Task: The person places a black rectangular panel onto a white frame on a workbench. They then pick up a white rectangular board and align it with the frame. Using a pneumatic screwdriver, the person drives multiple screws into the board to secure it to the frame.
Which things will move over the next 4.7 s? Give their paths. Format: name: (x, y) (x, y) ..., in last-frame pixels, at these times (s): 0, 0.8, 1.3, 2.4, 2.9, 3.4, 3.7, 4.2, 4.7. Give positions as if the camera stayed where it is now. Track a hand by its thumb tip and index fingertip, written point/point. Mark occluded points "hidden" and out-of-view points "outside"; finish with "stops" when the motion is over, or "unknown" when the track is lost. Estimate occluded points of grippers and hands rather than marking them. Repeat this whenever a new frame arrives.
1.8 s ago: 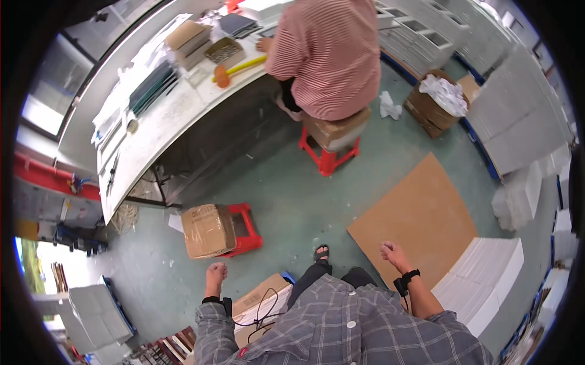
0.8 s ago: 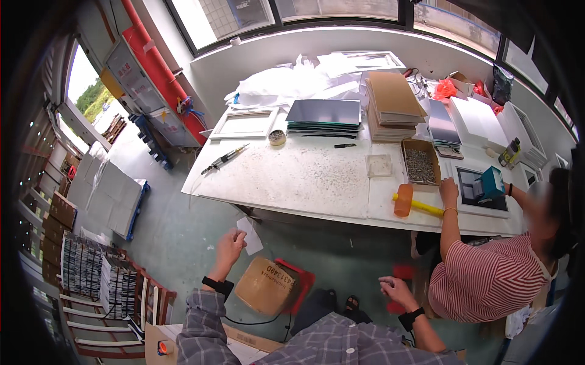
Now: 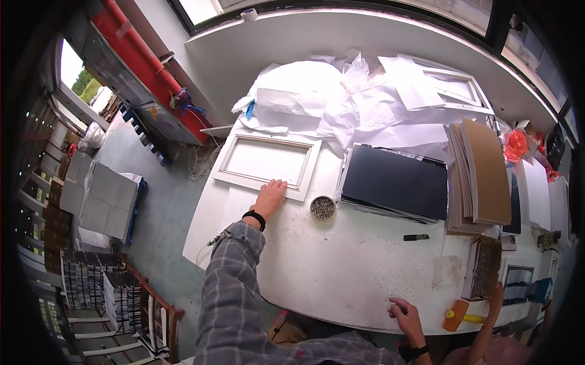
white rectangular frame: (268, 162) (262, 236) (320, 274) (322, 266) stops
black rectangular panel: (395, 181) (395, 181) (395, 181) (394, 182) (397, 180) (345, 250) (329, 264) (325, 263) (323, 264)
left hand: (282, 197)/(285, 183) (294, 290)/(312, 267) (340, 319)/(358, 309) (384, 222)/(382, 220) (377, 193)/(381, 195) (324, 277)/(325, 277) (277, 289)/(278, 293) (261, 277)/(257, 267) (261, 278)/(258, 267)
right hand: (394, 306)/(391, 301) (381, 278)/(372, 272) (379, 289)/(375, 283) (438, 218)/(436, 221) (439, 224)/(439, 228) (403, 261)/(398, 258) (382, 266)/(379, 262) (373, 262)/(371, 259) (370, 262)/(380, 278)

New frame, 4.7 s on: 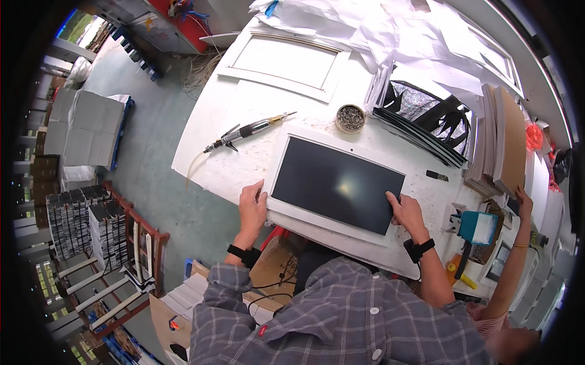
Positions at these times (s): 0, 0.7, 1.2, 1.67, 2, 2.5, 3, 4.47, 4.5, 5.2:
teal glue roller with black handle: (477, 227) (477, 227) (473, 227) (463, 221) (475, 225) (428, 204) (415, 198) (395, 184) (401, 191) (379, 212)
left hand: (265, 195)/(262, 181) (335, 218)/(347, 188) (414, 240)/(424, 208) (441, 230)/(449, 202) (444, 229)/(447, 204) (353, 226)/(356, 212) (270, 191)/(261, 174) (276, 188)/(266, 173) (276, 188)/(266, 173) (262, 187)/(259, 172)
right hand: (390, 192)/(395, 212) (394, 213)/(401, 222) (461, 256)/(471, 255) (453, 245)/(456, 251) (464, 248)/(467, 248) (438, 227)/(441, 225) (428, 217)/(432, 213) (407, 210)/(411, 205) (413, 217)/(418, 212) (393, 233)/(398, 225)

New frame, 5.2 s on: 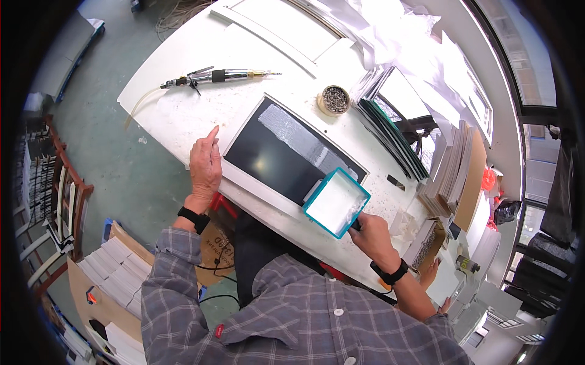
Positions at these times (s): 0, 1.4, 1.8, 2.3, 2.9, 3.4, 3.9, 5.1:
teal glue roller with black handle: (336, 203) (351, 193) (420, 229) (431, 243) (420, 236) (428, 237) stops
white board with brown back: (472, 180) (472, 180) (472, 180) (472, 180) (472, 180) (472, 180) (470, 184) (402, 162)
left hand: (215, 145)/(217, 126) (221, 150)/(220, 127) (213, 146)/(212, 125) (205, 142)/(205, 122) (203, 142)/(204, 123) (222, 130)/(218, 105) (315, 213)/(326, 188) (236, 91)/(229, 60)
right hand: (348, 227)/(354, 221) (357, 217)/(364, 213) (403, 249)/(407, 247) (409, 255)/(409, 257) (401, 248)/(399, 253) (434, 260)/(442, 257) (451, 225)/(463, 215) (472, 248)/(471, 234)

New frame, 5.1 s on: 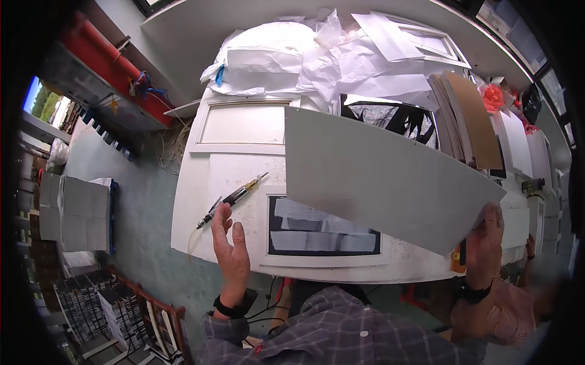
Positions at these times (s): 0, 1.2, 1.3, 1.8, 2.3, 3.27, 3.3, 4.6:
white board with brown back: (388, 178) (330, 258) (325, 260) (332, 247) (346, 213) (344, 209) (344, 209) (327, 224)
left hand: (236, 224)/(221, 204) (264, 252)/(273, 245) (262, 255)/(272, 247) (256, 249)/(266, 244) (258, 251)/(256, 249) (260, 256)/(260, 252) (260, 256)/(260, 252) (269, 256)/(272, 240)
right hand: (492, 207)/(486, 193) (398, 263)/(399, 250) (393, 265)/(397, 249) (407, 265)/(419, 244) (402, 228)/(409, 210) (397, 215)/(405, 197) (397, 214)/(405, 197) (391, 221)/(400, 204)

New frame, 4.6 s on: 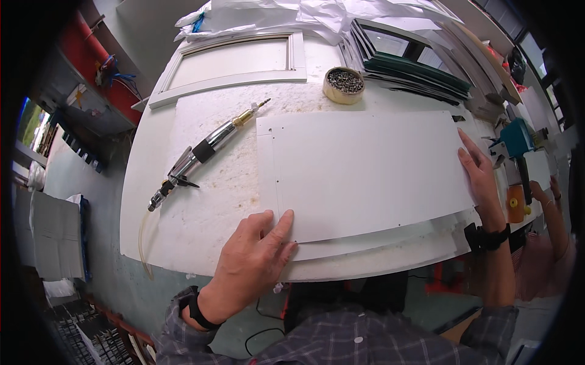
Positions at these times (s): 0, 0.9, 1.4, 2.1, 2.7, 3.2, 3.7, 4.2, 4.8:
white rectangular frame: (361, 179) (353, 177) (338, 179) (345, 180) (339, 189) (348, 218) (340, 233) (327, 247) (323, 243)
white board with brown back: (370, 176) (387, 176) (386, 178) (394, 176) (392, 189) (414, 230) (380, 245) (353, 263) (347, 263)
left hand: (283, 249)/(288, 213) (270, 256)/(285, 220) (420, 166)/(422, 128) (424, 177)/(423, 130) (419, 191)/(428, 143) (422, 255)/(445, 214) (368, 314)/(357, 301) (297, 327)/(292, 310) (284, 319)/(283, 303)
right hand: (460, 150)/(457, 132) (431, 167)/(433, 145) (427, 167)/(430, 142) (429, 171)/(433, 144) (434, 183)/(438, 155) (464, 224)/(471, 205) (442, 219)/(444, 210) (415, 294)/(399, 286) (401, 311)/(385, 297)

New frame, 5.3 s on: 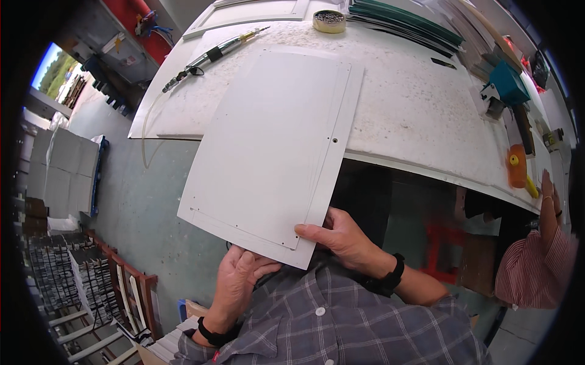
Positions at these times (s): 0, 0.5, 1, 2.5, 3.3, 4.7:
white rectangular frame: (272, 148) (257, 155) (251, 157) (356, 113) (363, 85) (348, 70)
white board with brown back: (272, 148) (256, 155) (250, 157) (357, 111) (363, 82) (348, 67)
left hand: (246, 247)/(258, 235) (263, 244)/(264, 232) (253, 241)/(255, 230) (300, 178)/(323, 152) (299, 68)/(298, 46) (186, 85)/(186, 69)
right hand: (300, 226)/(295, 214) (286, 203)/(284, 196) (276, 203)/(275, 195) (446, 145)/(443, 147) (426, 138)/(433, 111) (419, 73)/(413, 52)

